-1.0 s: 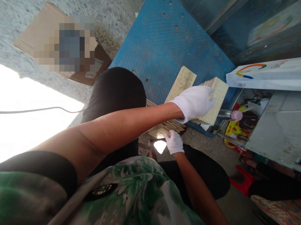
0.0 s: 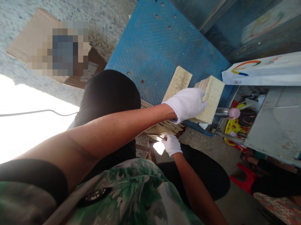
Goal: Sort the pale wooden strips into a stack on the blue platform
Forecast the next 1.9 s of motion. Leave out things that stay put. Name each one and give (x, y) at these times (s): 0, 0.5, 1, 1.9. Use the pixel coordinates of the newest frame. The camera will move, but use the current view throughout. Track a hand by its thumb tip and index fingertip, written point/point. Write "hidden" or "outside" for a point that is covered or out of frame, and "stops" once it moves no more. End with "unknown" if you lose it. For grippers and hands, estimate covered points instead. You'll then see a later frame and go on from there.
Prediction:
pale wooden strip: (156, 131) (158, 133) (168, 130) (181, 105)
left hand: (206, 102)/(201, 102) (194, 115)/(186, 114) (183, 124)/(178, 121) (183, 99)/(182, 101)
right hand: (163, 140)/(165, 139) (159, 141)/(162, 140) (182, 131)/(182, 131) (183, 105)/(198, 102)

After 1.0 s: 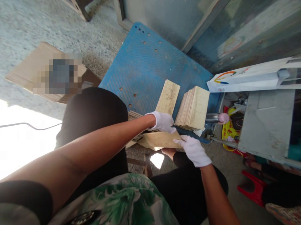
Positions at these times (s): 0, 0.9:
pale wooden strip: (161, 140) (171, 114)
left hand: (174, 133)/(170, 130) (172, 109)/(171, 110)
right hand: (175, 140)/(176, 140) (173, 114)/(187, 111)

